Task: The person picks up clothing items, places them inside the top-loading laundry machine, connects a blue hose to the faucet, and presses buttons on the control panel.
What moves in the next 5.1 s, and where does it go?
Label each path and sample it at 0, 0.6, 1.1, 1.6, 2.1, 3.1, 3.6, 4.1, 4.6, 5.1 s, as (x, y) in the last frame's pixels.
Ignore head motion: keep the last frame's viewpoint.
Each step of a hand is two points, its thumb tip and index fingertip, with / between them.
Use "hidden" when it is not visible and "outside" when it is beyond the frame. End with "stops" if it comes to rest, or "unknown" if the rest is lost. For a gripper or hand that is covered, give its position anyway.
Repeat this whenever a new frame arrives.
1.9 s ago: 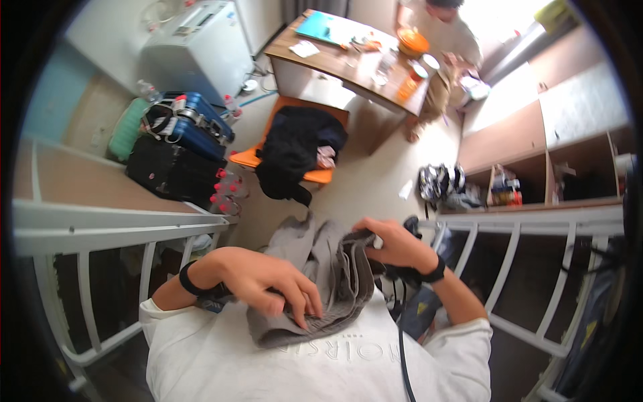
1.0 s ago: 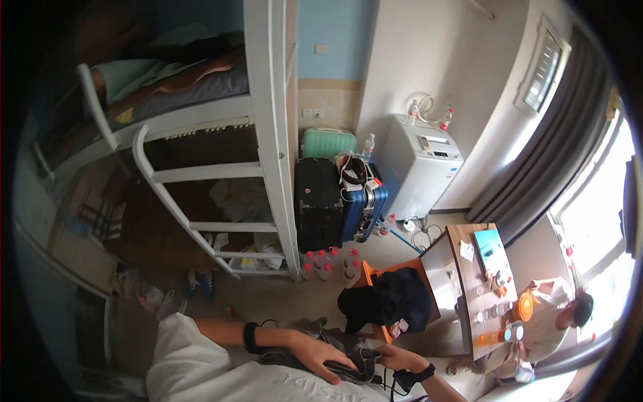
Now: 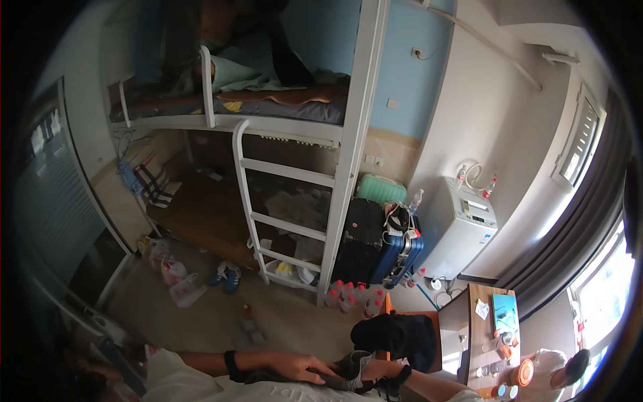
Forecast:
grey trousers: (337, 372) (339, 369) (332, 378) (333, 379) (335, 365) (310, 359) (326, 346) (322, 360) (310, 366) (309, 338)
left hand: (321, 380)/(340, 377) (320, 372)/(332, 371) (318, 370)/(331, 369) (318, 368)/(332, 360) (312, 375)/(333, 358) (290, 334)/(305, 332) (303, 340)/(319, 344) (283, 339)/(296, 343) (263, 341)/(272, 356) (279, 296)/(289, 302)
right hand: (352, 375)/(345, 368) (353, 362)/(347, 353) (347, 369)/(344, 374) (355, 379)/(340, 372) (353, 358)/(348, 353) (346, 358)/(334, 358) (312, 338)/(304, 330) (320, 365)/(313, 362) (323, 381)/(320, 376) (353, 358)/(348, 358)

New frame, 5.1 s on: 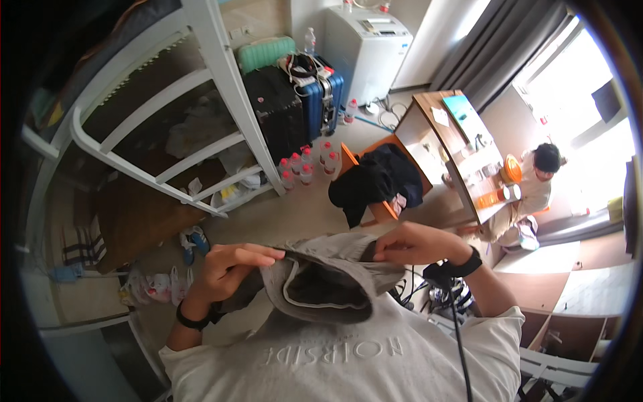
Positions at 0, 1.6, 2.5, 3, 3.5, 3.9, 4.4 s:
grey trousers: (327, 276) (315, 227) (373, 270) (356, 222) (381, 292) (362, 293) (353, 221)
left hand: (255, 260)/(272, 262) (243, 236)/(259, 225) (377, 344)/(407, 351) (305, 237)/(334, 232) (402, 276)/(405, 260) (388, 287)/(400, 281) (366, 188)/(376, 171)
right hand: (384, 256)/(377, 257) (384, 173)/(380, 171) (390, 261)/(379, 254) (466, 209)/(445, 194) (377, 235)/(369, 214) (426, 205)/(427, 187) (428, 175)/(432, 161)

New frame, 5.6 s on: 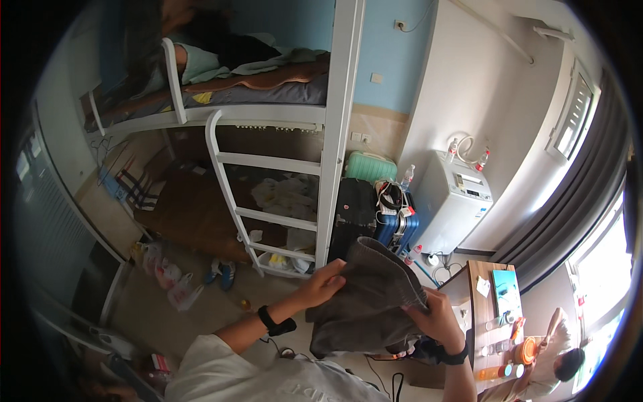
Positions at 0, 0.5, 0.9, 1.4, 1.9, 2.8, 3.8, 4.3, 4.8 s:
grey trousers: (367, 299) (427, 290) (404, 333) (411, 342) (473, 239) (420, 322) (415, 323) (454, 355) hidden
left hand: (345, 281)/(343, 271) (361, 327)/(366, 315) (402, 351)/(414, 330) (379, 340)/(388, 316) (480, 228)/(474, 222) (400, 316)/(403, 294) (412, 314)/(414, 301) (458, 382)/(461, 378) outside
right hand: (403, 306)/(407, 297) (465, 284)/(488, 266) (402, 342)/(412, 315) (420, 358)/(437, 332) (471, 393)/(477, 383) outside outside outside outside

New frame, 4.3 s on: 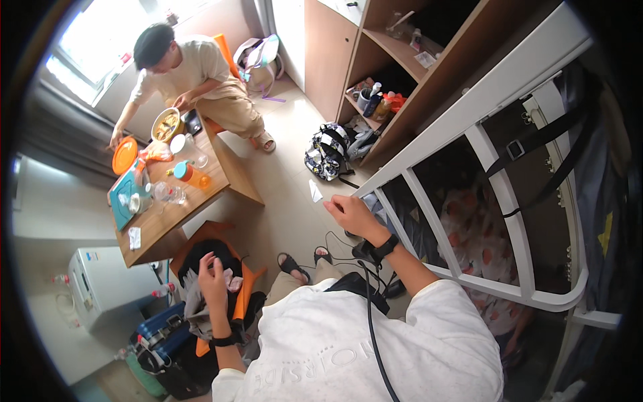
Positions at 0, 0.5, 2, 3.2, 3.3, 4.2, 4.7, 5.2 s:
black garment: hidden hidden (395, 86) (391, 78) (391, 79) (379, 94) (340, 125) (351, 141)
left hand: (216, 258)/(211, 251) (340, 148)/(340, 142) (391, 88)/(391, 89) (390, 97)/(397, 95) (388, 98)/(395, 97) (367, 114)/(369, 106) (371, 114)/(366, 95) (334, 154)/(340, 139)
right hand: (325, 203)/(334, 209) (302, 209)/(302, 187) (354, 128)/(360, 125) (406, 107)/(397, 112) (407, 105)/(397, 109) (371, 79)/(373, 77) (356, 143)/(372, 131) (360, 143)/(368, 133)

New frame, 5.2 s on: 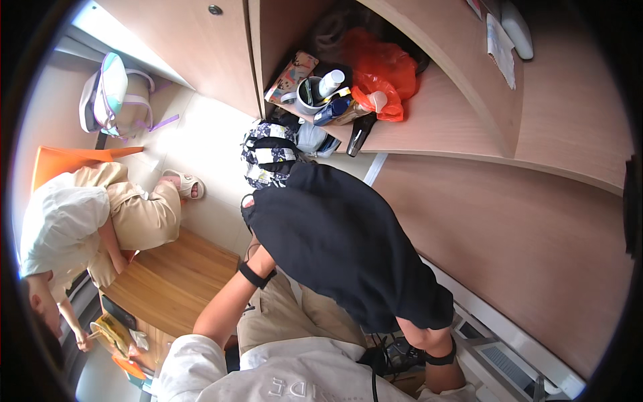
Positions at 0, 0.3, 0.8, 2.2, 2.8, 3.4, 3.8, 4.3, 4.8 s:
black garment: (342, 246) (344, 247) (338, 238) (324, 382) outside outside outside outside outside
left hand: (307, 234)/(302, 202) (323, 236)/(320, 208) (318, 236)/(318, 212) (308, 375)/(290, 363) outside outside outside outside outside
right hand: (390, 316)/(398, 295) (387, 305)/(387, 294) (382, 306)/(381, 294) outside/(329, 401) outside outside outside outside outside

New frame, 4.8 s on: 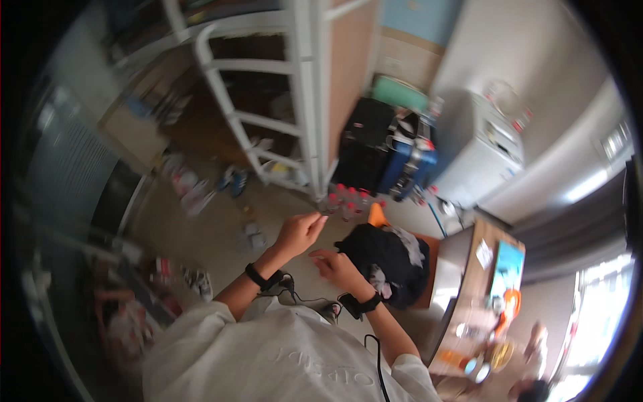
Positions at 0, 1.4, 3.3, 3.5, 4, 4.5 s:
left hand: (322, 216)/(313, 223) (147, 177)/(146, 184) (82, 181)/(74, 179) (80, 175)/(73, 175) (68, 165)/(62, 170) (68, 171)/(62, 176)
right hand: (315, 262)/(311, 255) (145, 238)/(140, 238) (113, 139)/(114, 137) (111, 139)/(113, 137) (100, 133)/(102, 132) (90, 134)/(92, 131)

